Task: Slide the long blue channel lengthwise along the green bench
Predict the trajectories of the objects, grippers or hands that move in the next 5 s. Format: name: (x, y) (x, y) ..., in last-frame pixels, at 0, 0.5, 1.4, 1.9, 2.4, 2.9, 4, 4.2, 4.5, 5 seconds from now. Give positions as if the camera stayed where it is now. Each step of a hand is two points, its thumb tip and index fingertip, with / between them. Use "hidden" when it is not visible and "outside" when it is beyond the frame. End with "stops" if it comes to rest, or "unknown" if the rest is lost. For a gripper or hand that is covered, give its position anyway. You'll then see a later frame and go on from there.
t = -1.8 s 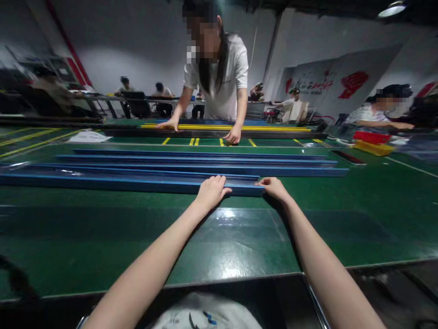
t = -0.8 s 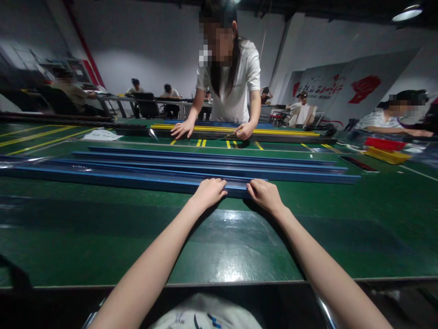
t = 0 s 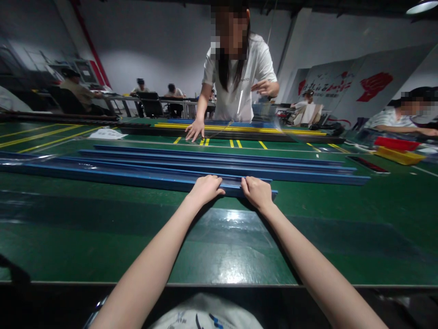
long blue channel: (140, 177) (143, 178) (148, 178) stops
right hand: (242, 180)/(245, 186) (243, 191)/(247, 191) (255, 192)/(259, 193) (247, 194)/(252, 194) stops

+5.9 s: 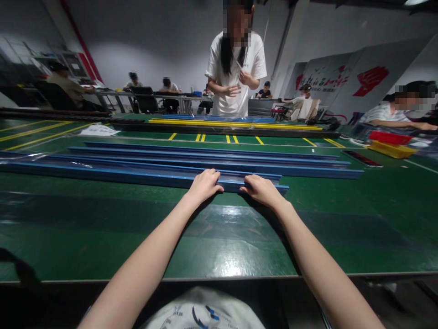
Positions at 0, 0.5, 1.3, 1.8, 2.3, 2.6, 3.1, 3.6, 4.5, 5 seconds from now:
right hand: (242, 188)/(245, 186) (242, 189)/(245, 187) (240, 186)/(243, 186) (244, 186)/(246, 186) (255, 187)/(258, 189) (256, 187)/(258, 189) (255, 187)/(258, 188) (242, 186)/(244, 185) stops

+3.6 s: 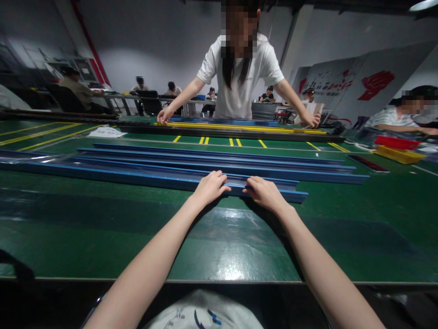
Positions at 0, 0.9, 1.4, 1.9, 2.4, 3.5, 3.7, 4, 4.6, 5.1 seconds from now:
long blue channel: (157, 178) (157, 178) (157, 178) (157, 178) (161, 179) (165, 179) (165, 179) (165, 179) (166, 179) (171, 180)
right hand: (245, 189)/(247, 188) (246, 189)/(249, 190) (246, 189)/(249, 190) (246, 189)/(250, 191) (253, 190)/(256, 191) (251, 190)/(256, 190) (243, 189)/(247, 189) (244, 189)/(248, 189) (246, 189)/(250, 190) (254, 190)/(259, 192)

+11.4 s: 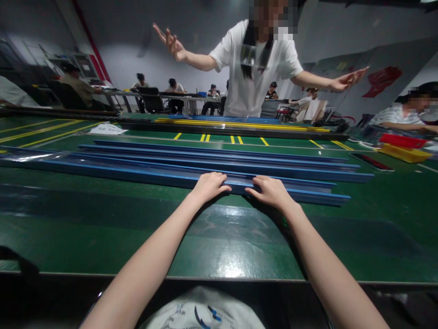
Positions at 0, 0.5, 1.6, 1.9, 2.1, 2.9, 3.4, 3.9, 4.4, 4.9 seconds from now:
long blue channel: (180, 178) (181, 179) (186, 179) (187, 179) (187, 179) (192, 179) stops

